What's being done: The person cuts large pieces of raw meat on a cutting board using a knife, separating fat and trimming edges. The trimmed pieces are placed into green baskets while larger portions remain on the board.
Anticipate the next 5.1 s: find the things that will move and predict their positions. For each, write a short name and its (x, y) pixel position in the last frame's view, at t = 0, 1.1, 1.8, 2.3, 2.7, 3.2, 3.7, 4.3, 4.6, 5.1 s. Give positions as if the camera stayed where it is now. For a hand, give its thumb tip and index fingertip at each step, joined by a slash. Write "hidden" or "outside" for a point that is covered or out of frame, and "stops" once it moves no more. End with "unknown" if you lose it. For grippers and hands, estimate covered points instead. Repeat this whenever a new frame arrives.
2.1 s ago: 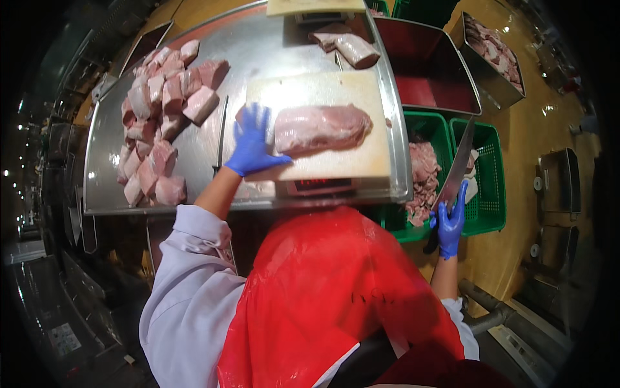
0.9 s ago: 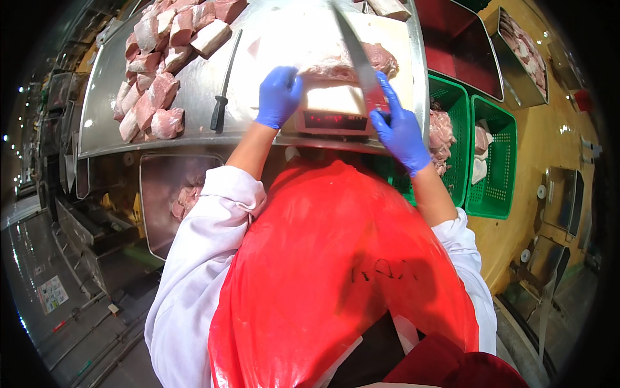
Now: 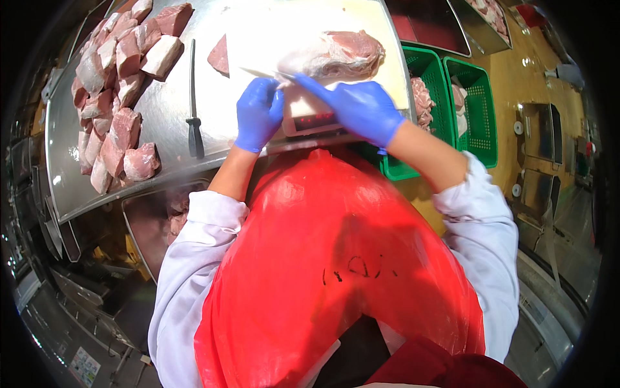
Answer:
large black-handled knife: (291, 80) (362, 29) (316, 127) (338, 126) (333, 127) (316, 129) (313, 125) (432, 171) (442, 173) (450, 122)
long pork loin: (331, 56) (327, 56) (333, 61) (333, 61) (333, 61) (333, 61) (333, 61) (333, 61) (322, 59) (284, 39)
small fat trimming: hidden hidden (253, 66) (294, 97) (294, 96) (293, 94) (273, 70) (423, 74) hidden hidden
left hand: (280, 90)/(278, 85) (286, 66)/(281, 69) (266, 63)/(263, 60) (299, 97)/(293, 90) (297, 98)/(301, 91) (296, 94)/(295, 87) (274, 67)/(272, 63) (421, 63)/(425, 58) (316, 28)/(339, 30) (239, 13)/(229, 8)
right hand: (336, 101)/(301, 74) (357, 40)/(361, 12) (334, 189)/(328, 147) (338, 180)/(349, 141) (334, 174)/(345, 135) (327, 183)/(327, 137) (324, 182)/(325, 138) (418, 203)/(444, 178) (431, 196)/(453, 173) (445, 148)/(461, 119)

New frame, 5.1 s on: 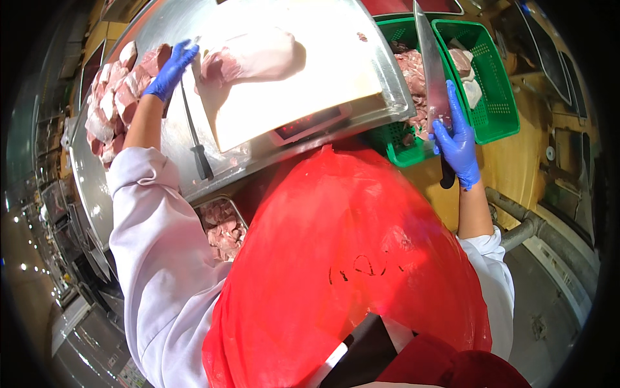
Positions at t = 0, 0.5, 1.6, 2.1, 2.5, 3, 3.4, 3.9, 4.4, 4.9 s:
large black-handled knife: (436, 92) (436, 94) (377, 70) (303, 70) (283, 81) (230, 65) (302, 124) (253, 61) (285, 163) (398, 170)
long pork loin: (250, 56) (250, 56) (279, 56) (272, 58) (280, 54) stops
lean pork offcut: hidden hidden hidden hidden hidden hidden (231, 80) (243, 69) (211, 46) (179, 44)
left hand: (195, 51)/(190, 46) (178, 50)/(184, 47) (255, 78)/(236, 77) (247, 80)/(236, 81) (246, 79)/(241, 81) (242, 83)/(238, 85) (211, 75)/(208, 75) (241, 71)/(240, 69) (213, 50)/(214, 40) (174, 36)/(185, 29)
right hand: (438, 124)/(448, 86) (434, 125)/(450, 89) (385, 109)/(392, 64) (323, 100)/(309, 61) (326, 112)/(297, 80) (273, 91)/(243, 64) (339, 161)/(316, 115) (268, 92)/(267, 52) (304, 201)/(300, 155) (383, 191)/(422, 162)

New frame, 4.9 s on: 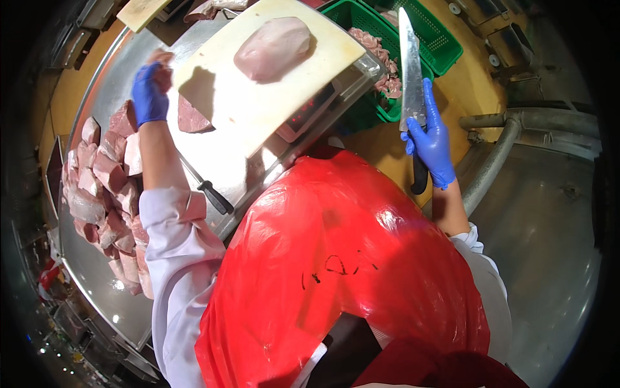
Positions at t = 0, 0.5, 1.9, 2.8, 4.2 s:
large black-handled knife: (413, 97) (449, 73) outside (276, 60) (399, 49)
long pork loin: (273, 49) (273, 49) (268, 62) (274, 55) (155, 272)
right hand: (411, 119)/(425, 82) (446, 86)/(456, 61) (352, 16)/outside (324, 71)/(284, 52) (419, 73)/(408, 42)

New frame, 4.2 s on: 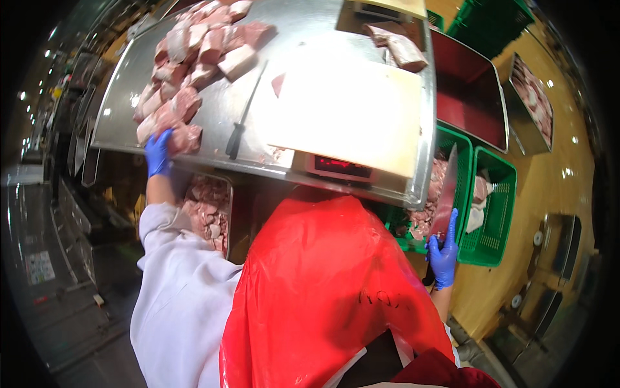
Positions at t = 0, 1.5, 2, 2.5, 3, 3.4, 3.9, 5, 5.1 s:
large black-handled knife: (444, 209) (414, 238) (450, 208) (433, 169) (357, 99) (327, 117) (339, 134) (409, 220) (414, 223)
broad fat-covered pork piece: (278, 84) (283, 52) (362, 105) (362, 105) (362, 101) (352, 100) (360, 106) stops
thin pork trimming: hidden hidden hidden hidden hidden (325, 93) (336, 92) (363, 52) (386, 62)
left hand: (168, 132)/(167, 127) (267, 42)/(302, 52) (298, 51)/(300, 46) (321, 70)/(326, 63) (310, 79)/(323, 60) (303, 65)/(308, 45) (340, 98)/(340, 91) (361, 61)/(360, 60) (390, 72)/(388, 69)
right hand: (434, 238)/(456, 211) (387, 260)/(424, 247) (430, 231)/(458, 212) (420, 190)/(437, 169) (346, 100)/(374, 90) (316, 150)/(340, 117) (326, 147)/(365, 123) (375, 242)/(413, 228) (384, 241)/(422, 230)

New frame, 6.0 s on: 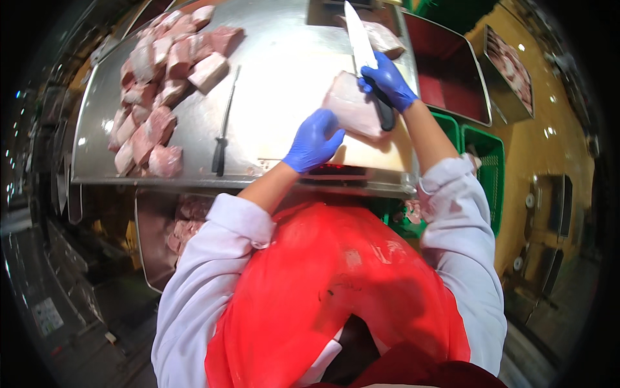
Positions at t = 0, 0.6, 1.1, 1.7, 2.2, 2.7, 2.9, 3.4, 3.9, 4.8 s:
large black-handled knife: (366, 60) (376, 91) (335, 105) (331, 113) (425, 198) (399, 126) (382, 99) (340, 109) (387, 180) (374, 200)
broad fat-covered pork piece: (356, 105) (349, 99) (362, 106) (366, 107) (366, 107) (367, 110) (359, 112) (369, 107) (365, 109) (364, 114)
thin fat strip: hidden hidden hidden (330, 119) (325, 73) hidden hidden hidden hidden hidden
small pork scrap: hidden hidden hidden hidden hidden hidden hidden (331, 117) (332, 112) (306, 88)
left hand: (337, 125)/(329, 116) (329, 113)/(325, 114) (327, 114)/(322, 117) (323, 119)/(318, 122) (323, 79)/(317, 81) (348, 76)/(355, 73) (338, 92)/(344, 83) (287, 93)/(283, 78) (336, 116)/(323, 114) (314, 89)/(311, 87)
right hand: (362, 70)/(362, 63) (365, 108)/(376, 92) (358, 145)/(350, 105) (358, 150)/(342, 115) (420, 228)/(437, 197) (382, 146)/(397, 128) (372, 111)/(383, 94) (353, 147)/(355, 107) (385, 220)/(399, 183) (389, 241)/(391, 202)

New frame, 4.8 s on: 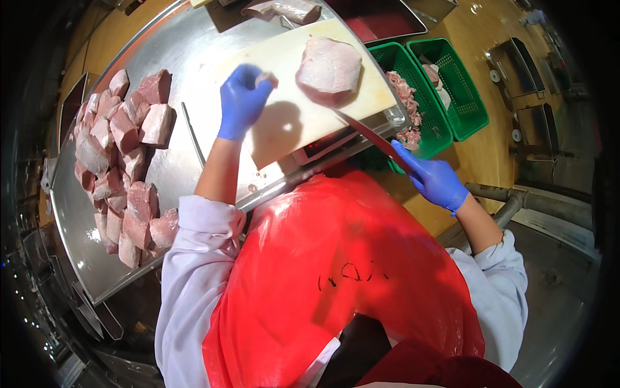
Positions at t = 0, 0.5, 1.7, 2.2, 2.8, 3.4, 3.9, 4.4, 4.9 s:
large black-handled knife: (382, 145) (437, 152) (341, 116) (347, 86) (401, 113) (443, 132) (373, 103) (345, 126) (438, 132)
broad fat-covered pork piece: (329, 70) (329, 70) (329, 70) (323, 83) (327, 83) (339, 81) (333, 83) stops
narrow pork strip: hidden hidden hidden (311, 112) (269, 131) hidden hidden hidden hidden
left hand: (272, 78)/(267, 78) (319, 47)/(359, 57) (256, 122)/(235, 113) (306, 123)/(302, 118) (264, 130)/(260, 128) (335, 95)/(352, 48) (243, 65)/(212, 62) (219, 94)/(194, 89) (269, 103)/(246, 90)
right hand: (414, 173)/(398, 138) (433, 174)/(447, 145) (393, 136)/(357, 114) (369, 117)/(355, 81) (442, 122)/(415, 109) (443, 156)/(452, 127) (388, 135)/(389, 101) (391, 150)/(358, 125) (457, 160)/(448, 122)

